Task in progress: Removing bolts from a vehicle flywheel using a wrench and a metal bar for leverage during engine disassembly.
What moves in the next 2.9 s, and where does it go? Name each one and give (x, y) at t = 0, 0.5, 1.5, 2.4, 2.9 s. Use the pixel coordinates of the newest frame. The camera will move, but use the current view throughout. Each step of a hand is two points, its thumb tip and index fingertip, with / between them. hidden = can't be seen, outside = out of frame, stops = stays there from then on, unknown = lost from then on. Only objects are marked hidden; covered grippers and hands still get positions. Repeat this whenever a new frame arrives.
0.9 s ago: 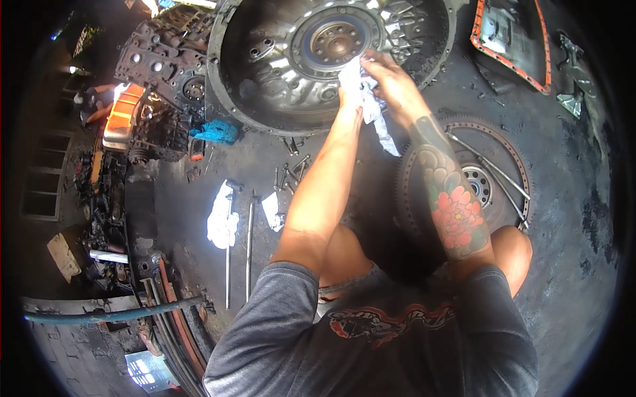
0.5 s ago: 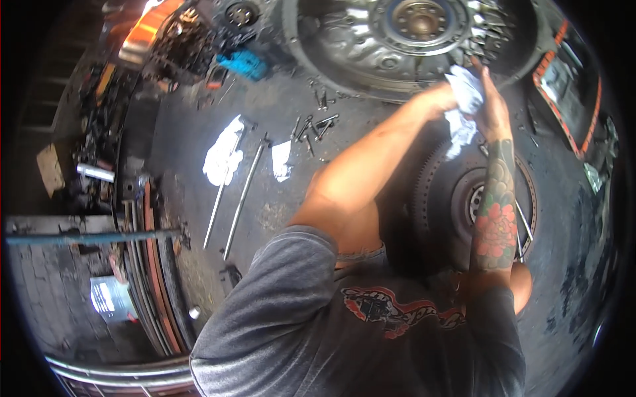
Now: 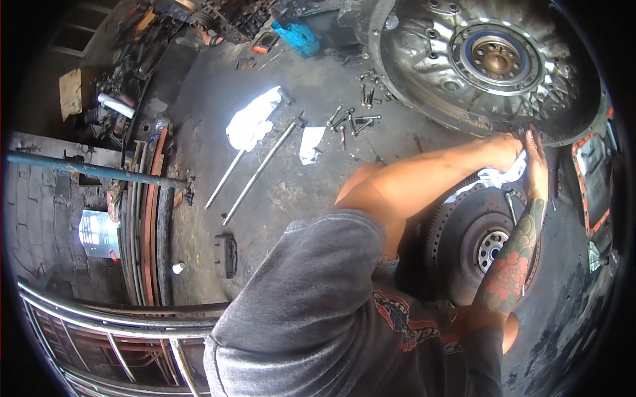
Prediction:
white cleaning rag: (500, 175) (531, 148) (485, 203) (163, 271) (120, 291)
left hand: (506, 162)/(515, 153) (532, 128)/(542, 137) (520, 162)/(517, 168) (162, 216)/(197, 239) (121, 261)/(132, 271)
right hand: (531, 134)/(527, 127) (555, 139)/(545, 121) (458, 278)/(466, 273) outside outside

